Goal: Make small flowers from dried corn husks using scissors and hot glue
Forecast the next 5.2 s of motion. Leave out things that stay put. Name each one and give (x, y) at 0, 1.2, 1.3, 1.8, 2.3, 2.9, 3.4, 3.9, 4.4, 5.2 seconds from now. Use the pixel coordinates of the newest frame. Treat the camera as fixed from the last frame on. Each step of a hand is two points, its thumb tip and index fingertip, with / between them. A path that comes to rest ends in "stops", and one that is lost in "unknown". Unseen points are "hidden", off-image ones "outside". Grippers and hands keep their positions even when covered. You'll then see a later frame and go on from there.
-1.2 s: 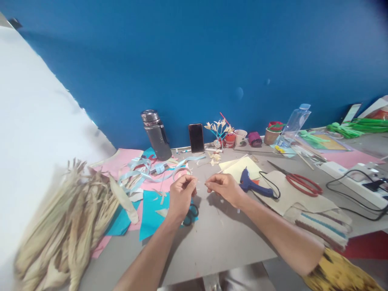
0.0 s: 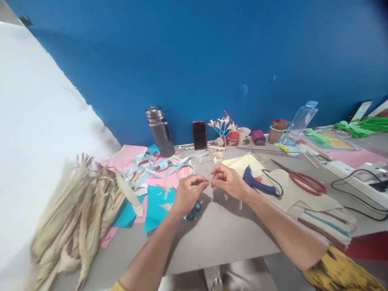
small corn husk flower bud: (211, 182) (214, 180) (214, 180) (214, 181) (210, 179) (207, 182) (210, 187) (205, 188) (207, 184) (207, 183)
left hand: (207, 183)/(210, 186) (201, 179)/(205, 180) (203, 181)/(207, 174) (205, 184)/(206, 188) (207, 182)/(205, 181) (210, 182)/(206, 180) (212, 187)/(208, 184) (206, 182)/(201, 184) (208, 181)/(208, 181) (210, 182)/(206, 183)
right hand: (210, 183)/(212, 175) (215, 178)/(216, 172) (213, 179)/(215, 173) (214, 180)/(215, 173) (211, 178)/(211, 178) (207, 184)/(209, 186) (210, 188)/(211, 188) (206, 186)/(206, 191) (208, 185)/(210, 190) (206, 182)/(208, 187)

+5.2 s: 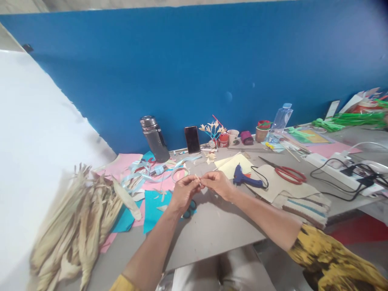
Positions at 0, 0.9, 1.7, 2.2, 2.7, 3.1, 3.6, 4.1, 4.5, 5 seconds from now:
small corn husk flower bud: (199, 182) (200, 183) (193, 177) (200, 179) (203, 183) (203, 181) (204, 183) (206, 183) (206, 185) (202, 181)
left hand: (202, 180)/(199, 182) (200, 178)/(196, 184) (195, 175)/(193, 181) (203, 181)/(199, 185) (208, 189)/(204, 192) (206, 185)/(204, 189) (207, 187)/(203, 191) (208, 187)/(208, 192) (207, 189)/(205, 192) (206, 185)/(203, 190)
right hand: (199, 181)/(201, 186) (203, 184)/(200, 186) (200, 194)/(204, 196) (202, 181)/(201, 178) (203, 184)/(206, 184) (203, 180)/(205, 183) (203, 180)/(201, 177) (205, 177)/(207, 179) (204, 178)/(208, 179) (202, 183)/(201, 183)

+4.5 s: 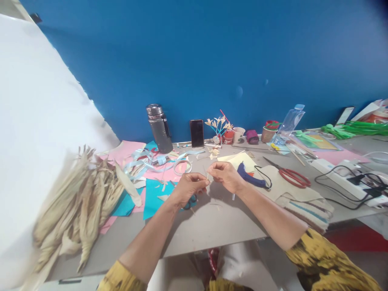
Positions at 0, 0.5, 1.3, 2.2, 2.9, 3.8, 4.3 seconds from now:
small corn husk flower bud: (209, 178) (205, 174) (204, 176) (204, 177) (205, 175) (201, 173) (194, 172)
left hand: (210, 182)/(207, 185) (210, 178)/(205, 183) (208, 177)/(208, 182) (208, 180)/(202, 183) (208, 176)/(208, 180) (201, 174)/(200, 176) (196, 178)/(199, 178)
right hand: (208, 171)/(211, 172) (205, 176)/(203, 176) (204, 174)/(206, 177) (204, 177)/(206, 180) (205, 173)/(209, 177) (229, 143)/(228, 147) (216, 158)/(217, 153)

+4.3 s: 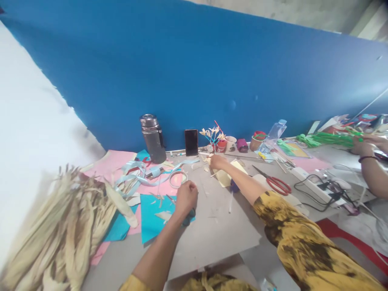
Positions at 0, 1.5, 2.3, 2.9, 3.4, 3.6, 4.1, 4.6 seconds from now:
blue hot glue gun: (234, 186) (234, 186) (234, 186) (234, 186) (236, 180) (236, 182) (243, 185) (243, 185)
small corn husk flower bud: (192, 185) (206, 185) (204, 189) (207, 191) (196, 182) (199, 183) (214, 188) (216, 223)
corn husk petal: (209, 162) (211, 187) (207, 190) (208, 188) (200, 182) (202, 182) (215, 186) (216, 222)
left hand: (194, 191)/(197, 191) (209, 183)/(204, 179) (205, 185)/(203, 185) (206, 187)/(203, 192) (201, 186)/(195, 188) (203, 184)/(196, 189) (215, 187)/(212, 188) (220, 231)/(218, 234)
right hand: (211, 168)/(212, 163) (214, 184)/(215, 191) (210, 184)/(206, 194) (212, 192)/(212, 197) (236, 185)/(234, 182) (240, 186)/(237, 185) (220, 187)/(221, 193) (220, 224)/(220, 224)

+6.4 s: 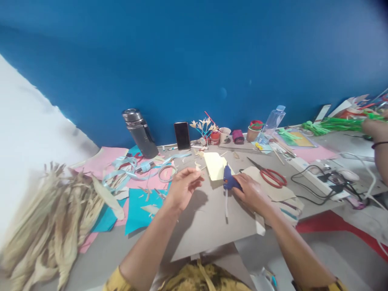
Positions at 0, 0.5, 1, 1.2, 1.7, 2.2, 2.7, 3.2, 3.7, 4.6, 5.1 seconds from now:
blue hot glue gun: (229, 179) (242, 173) (258, 167) (255, 166) (234, 181) (234, 181) (235, 181) (233, 181) (231, 182) stops
pale yellow paper sheet: (215, 166) (220, 165) (223, 160) stops
small corn husk flower bud: (198, 171) (211, 172) (214, 165) (210, 166) (205, 166) (209, 167) (208, 168) (208, 169) stops
corn husk petal: (199, 170) (212, 171) (215, 164) (211, 165) (206, 166) (210, 167) (210, 167) (209, 168) stops
left hand: (202, 172)/(198, 174) (219, 177)/(214, 176) (221, 166)/(216, 167) (214, 165)/(209, 166) (209, 166)/(204, 169) (213, 167)/(208, 170) (212, 168)/(208, 170) (211, 169)/(206, 171) (210, 171)/(205, 173) stops
right hand: (234, 186)/(231, 180) (243, 182)/(240, 175) (257, 173)/(248, 171) (255, 173)/(244, 171) (235, 189)/(228, 189) (236, 190)/(230, 191) (235, 189)/(231, 192) (234, 190)/(230, 191) (233, 191)/(232, 192) stops

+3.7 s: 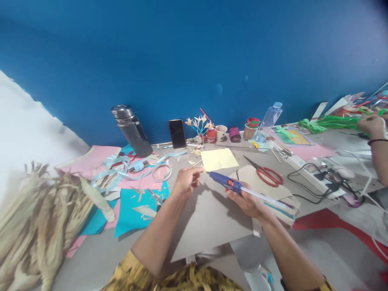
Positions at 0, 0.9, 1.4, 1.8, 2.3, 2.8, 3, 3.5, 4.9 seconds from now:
blue hot glue gun: (226, 182) (223, 180) (225, 182) (226, 177) (220, 172) (224, 174) stops
small corn husk flower bud: (201, 170) (199, 169) (200, 170) (193, 167) (150, 185) (158, 187) (169, 193) (188, 194) (188, 195)
corn husk petal: (202, 169) (201, 169) (201, 169) (194, 165) (152, 184) (160, 186) (169, 190) (189, 189) (190, 192)
left hand: (204, 170)/(199, 173) (202, 170)/(197, 173) (203, 170)/(197, 173) (195, 169)/(191, 171) (152, 183)/(150, 185) (159, 187)/(158, 188) (167, 189)/(165, 191) (188, 195)/(187, 202) (187, 193)/(187, 198)
right hand: (228, 190)/(227, 192) (226, 190)/(228, 195) (225, 190)/(228, 195) (226, 186)/(229, 186) (224, 176)/(222, 172) (189, 183)/(188, 186) (185, 179)/(183, 182) (197, 184)/(195, 191) (193, 190)/(200, 198)

